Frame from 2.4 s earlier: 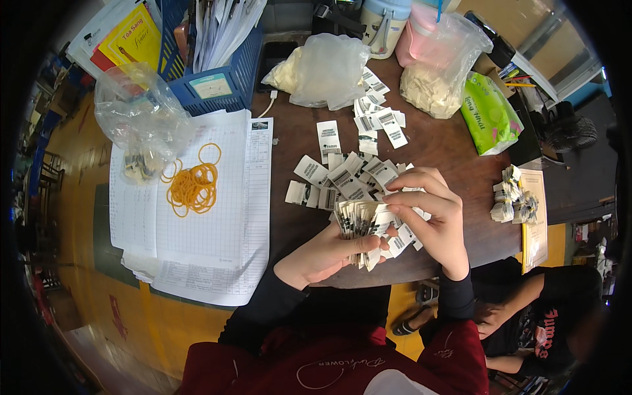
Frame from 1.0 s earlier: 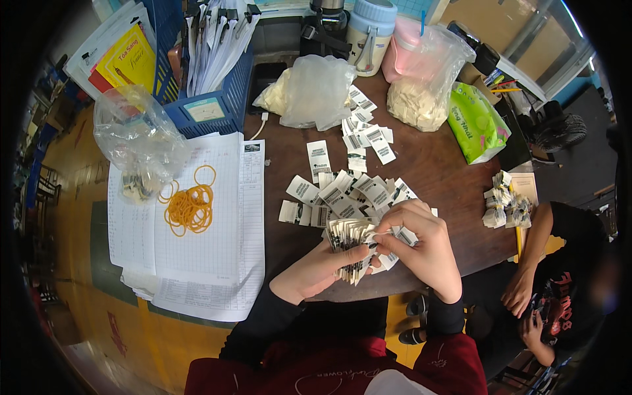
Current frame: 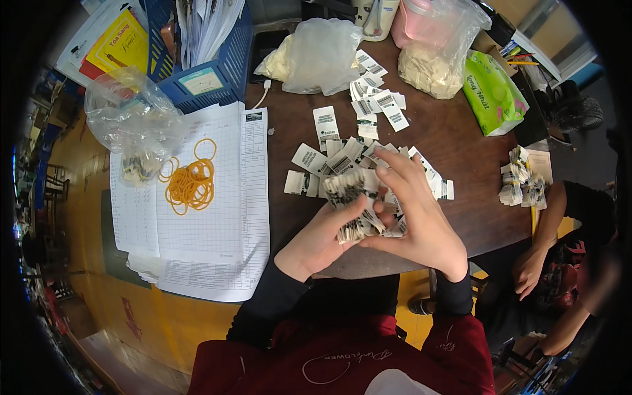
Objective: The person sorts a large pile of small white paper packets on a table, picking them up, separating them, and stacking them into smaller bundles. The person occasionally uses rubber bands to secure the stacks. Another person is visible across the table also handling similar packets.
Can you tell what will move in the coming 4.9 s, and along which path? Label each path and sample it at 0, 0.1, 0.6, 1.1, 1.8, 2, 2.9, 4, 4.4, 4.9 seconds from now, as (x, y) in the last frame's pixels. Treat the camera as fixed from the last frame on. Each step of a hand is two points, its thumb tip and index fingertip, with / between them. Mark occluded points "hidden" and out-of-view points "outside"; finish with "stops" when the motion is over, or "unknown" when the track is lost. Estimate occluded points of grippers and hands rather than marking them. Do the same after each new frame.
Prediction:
stack of white paper packets: (354, 202) (340, 195) (334, 188) (320, 184) (335, 187) (334, 190) stops
left hand: (358, 193)/(376, 187) (342, 180)/(363, 173) (320, 169)/(356, 164) (308, 164)/(339, 163) (332, 174)/(361, 168) (324, 170)/(356, 166) (341, 175)/(368, 172) (325, 169)/(357, 163) (332, 170)/(360, 165) (344, 183)/(362, 168)
right hand: (369, 240)/(372, 175) (368, 235)/(375, 202) (367, 223)/(371, 218) (404, 231)/(410, 227) (371, 233)/(380, 220) (367, 230)/(374, 222) (431, 183)/(437, 178) (367, 242)/(373, 233) (437, 172)/(441, 170) (373, 234)/(378, 206)

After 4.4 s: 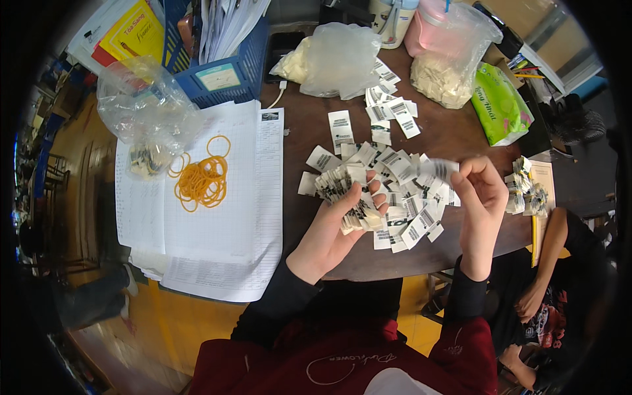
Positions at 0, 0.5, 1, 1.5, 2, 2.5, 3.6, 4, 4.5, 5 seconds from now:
stack of white paper packets: (350, 197) (351, 198) (347, 196) (343, 194) (330, 191) (353, 197) (369, 209) (371, 215) stops
left hand: (347, 177)/(373, 173) (359, 190)/(374, 176) (343, 180)/(370, 172) (341, 177)/(365, 170) (318, 172)/(350, 163) (356, 185)/(374, 175) (384, 215)/(396, 200) (388, 222)/(403, 208) (387, 220)/(402, 208) (372, 201)/(394, 206)
right hand: (448, 182)/(453, 181) (385, 240)/(392, 213) (372, 239)/(383, 230) (372, 236)/(374, 232) (418, 236)/(425, 229) (396, 226)/(400, 220) (415, 204)/(414, 183) (409, 217)/(420, 204) (411, 223)/(414, 209) (403, 225)/(405, 209)

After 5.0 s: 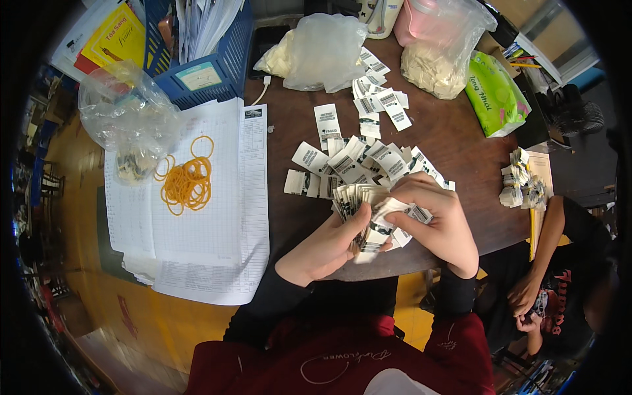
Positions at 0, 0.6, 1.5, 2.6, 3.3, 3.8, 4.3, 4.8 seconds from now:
stack of white paper packets: (359, 215) (356, 205) (366, 219) (362, 217) (367, 217) (356, 210) (357, 213) (312, 257)
left hand: (361, 198)/(385, 202) (365, 200)/(383, 195) (383, 238)/(396, 221) (383, 237)/(391, 206) (380, 232)/(393, 212) (372, 209)/(386, 199) (376, 217)/(386, 204) (329, 278)/(348, 232)
right hand: (394, 222)/(395, 206) (371, 253)/(376, 178) (398, 198)/(391, 190) (394, 215)/(391, 200) (405, 204)/(403, 191) (376, 261)/(373, 180) (371, 258)/(369, 182) (347, 194)/(341, 175)

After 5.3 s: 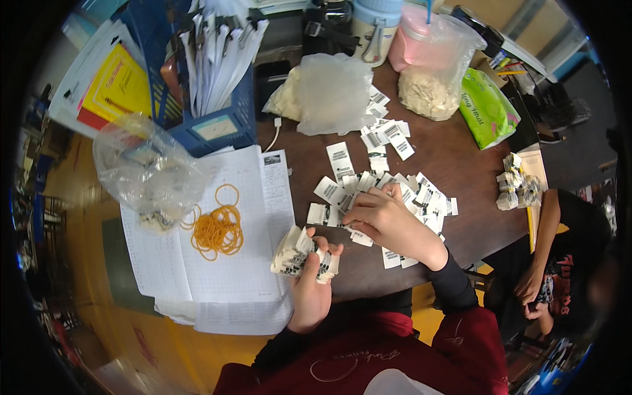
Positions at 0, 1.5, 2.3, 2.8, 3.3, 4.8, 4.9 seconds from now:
stack of white paper packets: (304, 256) (354, 239) (360, 252) (354, 220) hidden hidden hidden
white printed paper packet: (348, 219) (420, 245) (381, 259) hidden hidden hidden hidden
left hand: (313, 254)/(309, 228) (364, 238)/(376, 226) (363, 259)/(386, 235) (388, 244)/(396, 227) unknown
right hand: (357, 225)/(350, 218) (425, 244)/(421, 236) (382, 249)/(369, 234) (404, 132)/(396, 105) (381, 123)/(371, 97) (361, 125)/(351, 104) (363, 125)/(354, 105)

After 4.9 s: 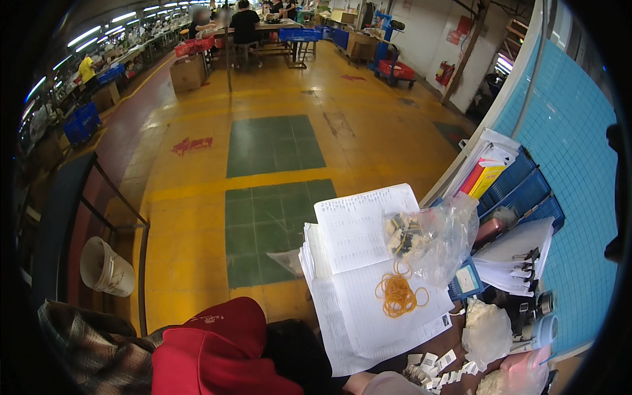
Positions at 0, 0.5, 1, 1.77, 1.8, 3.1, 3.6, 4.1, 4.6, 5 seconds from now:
stack of white paper packets: hidden (412, 372) (405, 379) (406, 370) (405, 369) (404, 380) (400, 380) (402, 381) (402, 371) outside
right hand: (463, 362)/(475, 350) outside outside outside outside outside outside outside/(426, 393) outside outside

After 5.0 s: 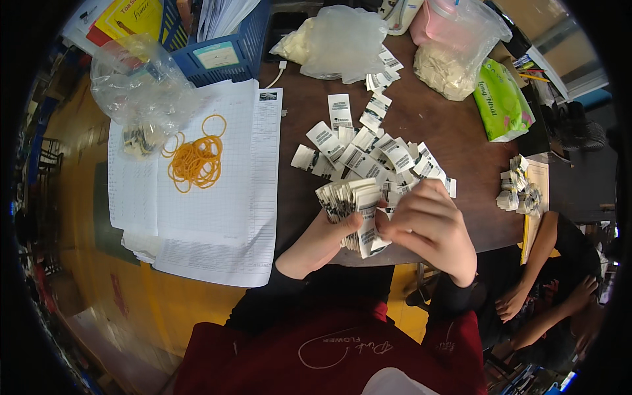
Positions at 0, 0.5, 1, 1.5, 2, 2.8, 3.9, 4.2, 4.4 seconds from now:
stack of white paper packets: (353, 209) (375, 208) (388, 216) (393, 217) (405, 229) (340, 189) (338, 193) stops
left hand: (357, 213)/(374, 190) (389, 238)/(398, 228) (383, 223)/(392, 214) (386, 230)/(398, 221) (393, 240)/(405, 232) (364, 214)/(374, 192) (349, 219)/(356, 191) stops
right hand: (387, 244)/(391, 233) (385, 245)/(366, 175) (350, 229)/(328, 174) (356, 225)/(337, 180) (369, 220)/(351, 184) (374, 211)/(380, 200) (372, 213)/(375, 196) stops

